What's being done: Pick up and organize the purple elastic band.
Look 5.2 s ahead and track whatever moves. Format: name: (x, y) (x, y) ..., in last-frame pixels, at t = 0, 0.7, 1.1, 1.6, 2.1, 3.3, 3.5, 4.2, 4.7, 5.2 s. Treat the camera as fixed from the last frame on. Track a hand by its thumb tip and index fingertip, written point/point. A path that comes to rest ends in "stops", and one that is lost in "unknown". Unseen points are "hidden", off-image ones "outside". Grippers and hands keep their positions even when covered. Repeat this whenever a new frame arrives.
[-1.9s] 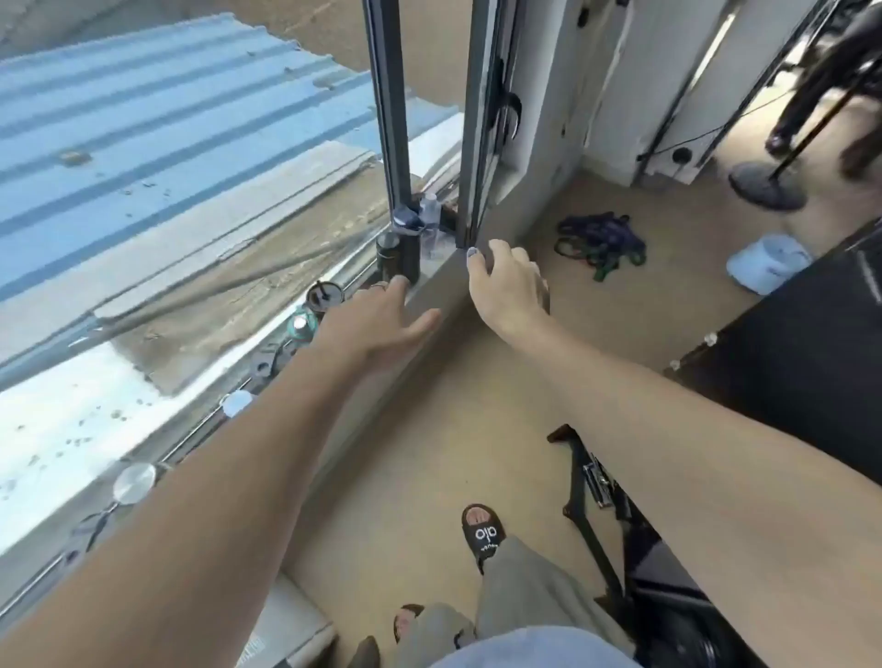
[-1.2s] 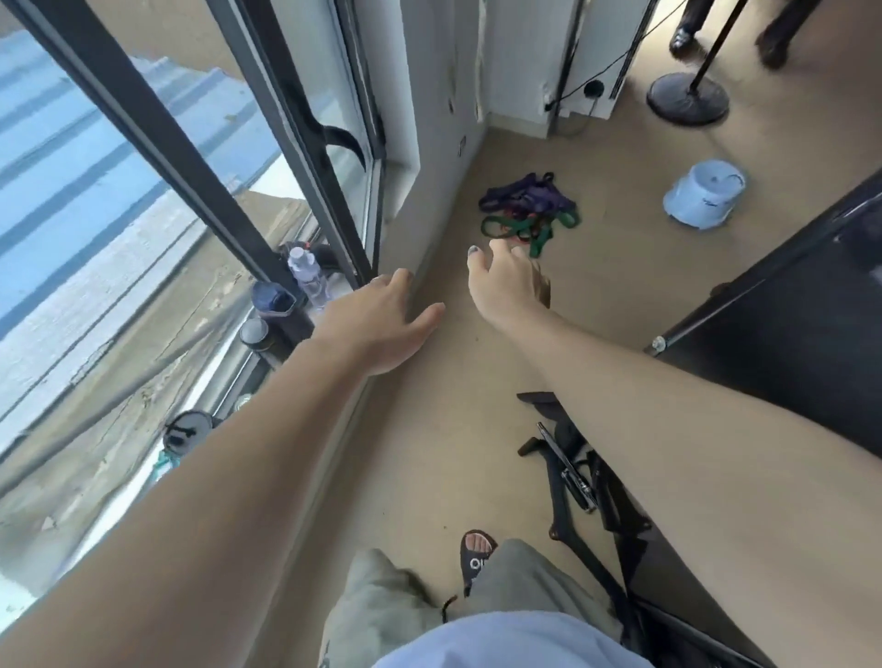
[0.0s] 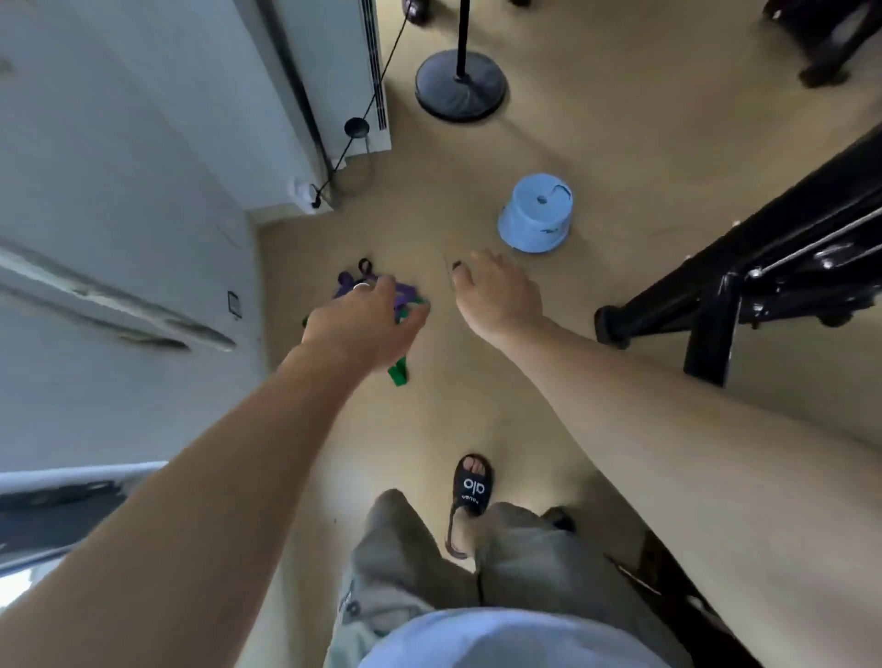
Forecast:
purple elastic band: (400, 295) (400, 295) (400, 295) (400, 295) (366, 310) (393, 235) (394, 228) (393, 240) (404, 241) (396, 240)
left hand: (421, 302)/(391, 287) (381, 61)/(359, 76) (310, 62)/(294, 86) (349, 199)/(352, 214) (399, 295)/(382, 302) (392, 216)/(381, 223) (395, 206)/(383, 213) (395, 220)/(391, 227) (397, 220)/(393, 223) (403, 217)/(393, 225)
right hand: (465, 265)/(474, 275) (401, 31)/(411, 45) (305, 45)/(316, 62) (337, 189)/(346, 193) (401, 293)/(396, 300) (378, 224)/(386, 215) (380, 213)/(384, 206) (372, 208)/(361, 204) (379, 216)/(376, 227) (370, 224)/(375, 222)

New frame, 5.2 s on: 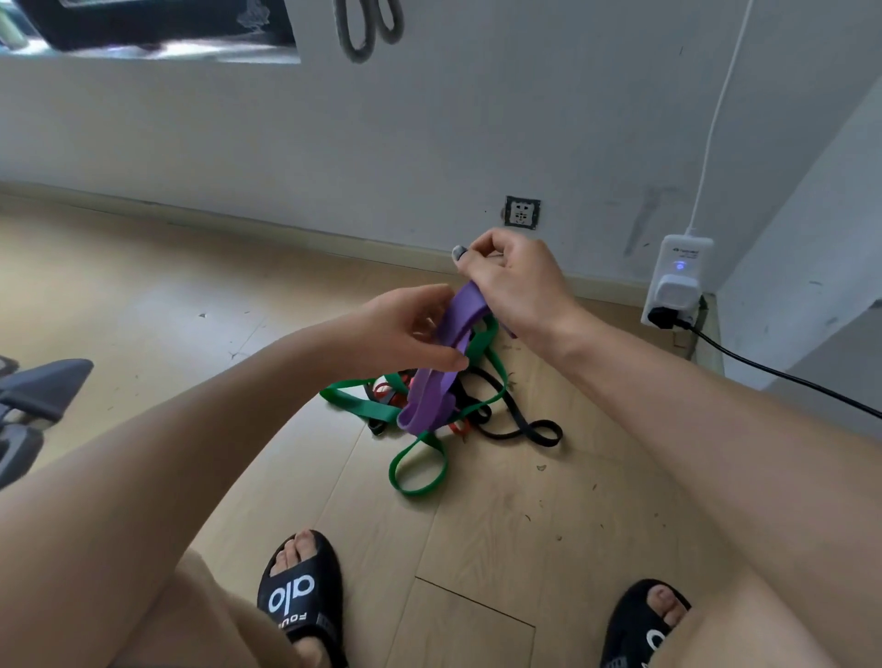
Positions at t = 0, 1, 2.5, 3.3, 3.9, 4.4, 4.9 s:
purple elastic band: (444, 355) (440, 364) (443, 343) (458, 336) (452, 346) (460, 330) (478, 358)
left hand: (468, 363)/(461, 333) (478, 343)/(475, 311) (484, 318)/(454, 310) (455, 324)/(473, 296) (481, 343)/(472, 312) (490, 299)/(472, 291) (469, 346)/(481, 313)
right hand: (455, 246)/(467, 273) (438, 250)/(461, 297) (484, 244)/(502, 254) (520, 232)/(527, 249) (461, 239)/(478, 245) (524, 254)/(525, 279) (453, 247)/(490, 284)

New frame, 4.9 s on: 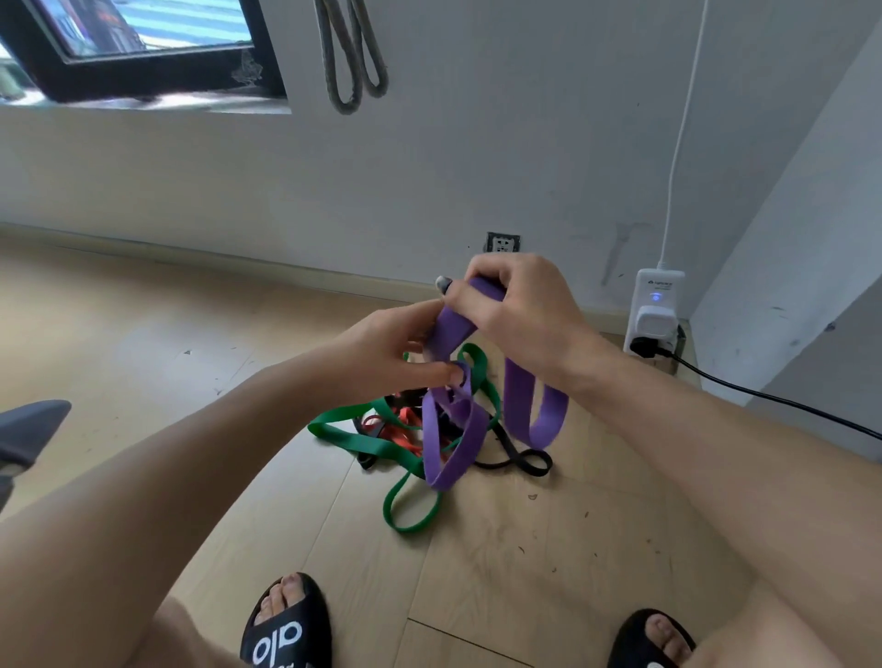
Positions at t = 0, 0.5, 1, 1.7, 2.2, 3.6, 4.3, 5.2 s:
purple elastic band: (466, 386) (459, 349) (460, 349) (426, 399) (462, 373) (468, 326) (491, 386) (515, 408)
left hand: (457, 374)/(467, 343) (466, 324)/(465, 308) (452, 388)/(415, 369) (462, 343)/(462, 322) (450, 378)/(422, 355) (441, 333)/(412, 336) (444, 398)/(416, 378) (441, 377)/(399, 373)
right hand: (439, 282)/(475, 316) (500, 280)/(478, 304) (439, 261)/(463, 286) (433, 261)/(440, 309) (474, 224)/(509, 265) (481, 250)/(503, 316) (481, 303)/(504, 303) (465, 308)/(499, 351)

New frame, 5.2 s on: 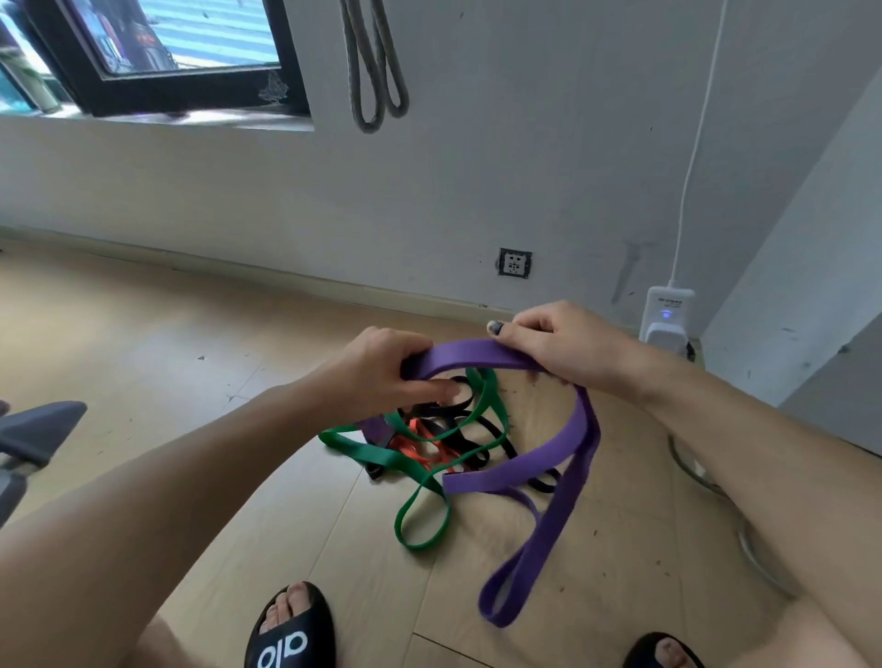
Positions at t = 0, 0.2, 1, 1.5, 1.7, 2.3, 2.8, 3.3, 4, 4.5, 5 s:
purple elastic band: (531, 420) (522, 468) (544, 420) (539, 419) (535, 434) (498, 409) (490, 420) (465, 411) (471, 408) (469, 413) (483, 417)
left hand: (458, 388)/(417, 382) (484, 402)/(454, 390) (392, 422)/(408, 393) (356, 347)/(349, 346) (397, 425)/(402, 352) (443, 368)/(440, 366) (435, 458)/(435, 407) (449, 393)/(432, 386) (444, 369)/(424, 356) (476, 404)/(475, 369) (465, 392)/(462, 368)
right hand: (484, 321)/(516, 364) (431, 359)/(469, 384) (525, 317)/(545, 336) (511, 326)/(529, 343) (487, 338)/(508, 354) (518, 414)/(508, 394) (487, 367)/(474, 327) (527, 399)/(511, 361) (497, 383)/(476, 342) (471, 373)/(457, 333) (487, 361)/(471, 316)

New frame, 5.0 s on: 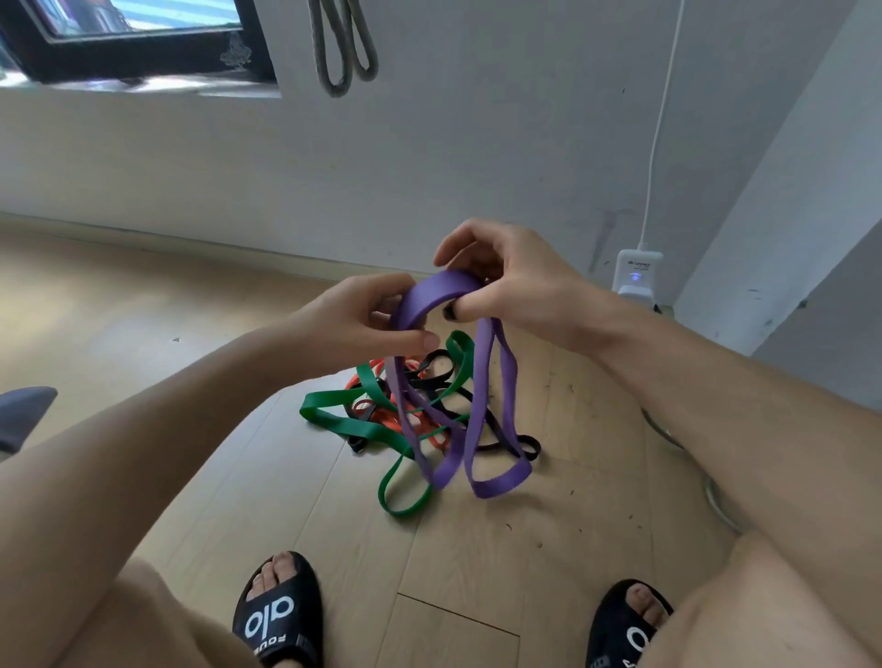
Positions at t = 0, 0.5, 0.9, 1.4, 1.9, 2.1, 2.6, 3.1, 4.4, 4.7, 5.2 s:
purple elastic band: (452, 372) (419, 400) (444, 380) (428, 370) (436, 378) (432, 372) (405, 357) (400, 331) (459, 368) (451, 381) (403, 333)
left hand: (434, 349)/(430, 325) (455, 346)/(446, 316) (463, 334)/(451, 302) (465, 312)/(456, 281) (452, 304)/(441, 283) (445, 284)/(433, 268) (416, 250)/(401, 240) (391, 223)/(382, 220) (377, 400)/(382, 349) (425, 393)/(412, 367) (357, 309)/(358, 307)
right hand: (455, 317)/(438, 272) (439, 306)/(420, 254) (430, 292)/(414, 238) (425, 288)/(413, 223) (423, 305)/(411, 259) (434, 345)/(405, 295) (391, 375)/(386, 319) (379, 342)/(385, 329) (434, 370)/(441, 349) (440, 384)/(435, 363) (451, 377)/(445, 348)

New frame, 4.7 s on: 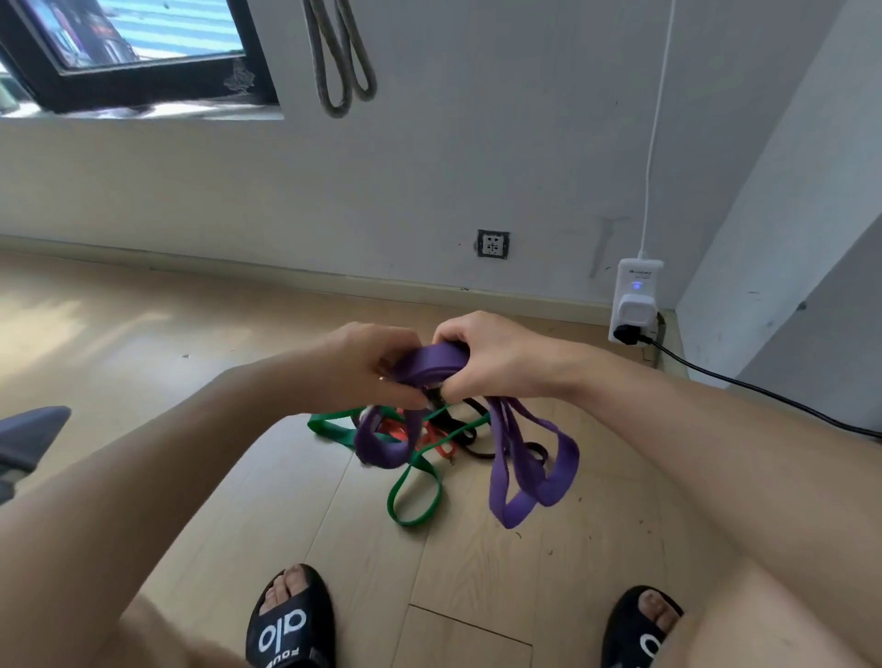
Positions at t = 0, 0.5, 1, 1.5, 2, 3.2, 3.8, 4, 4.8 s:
purple elastic band: (455, 393) (407, 346) (406, 388) (420, 413) (406, 406) (373, 378) (284, 411) (235, 436) (247, 471)
left hand: (430, 405)/(417, 379) (362, 325)/(363, 322) (347, 431)/(352, 396) (409, 417)/(402, 391) (389, 410)/(381, 386) (345, 376)/(344, 369) (216, 431)/(210, 436) (158, 471)/(159, 470) (215, 515)/(200, 496)
right hand: (445, 395)/(439, 375) (455, 388)/(449, 359) (435, 402)/(428, 384) (433, 435)/(421, 401) (434, 401)/(422, 379) (427, 411)/(420, 396) (361, 409)/(358, 409) (300, 429)/(302, 421) (294, 460)/(299, 445)

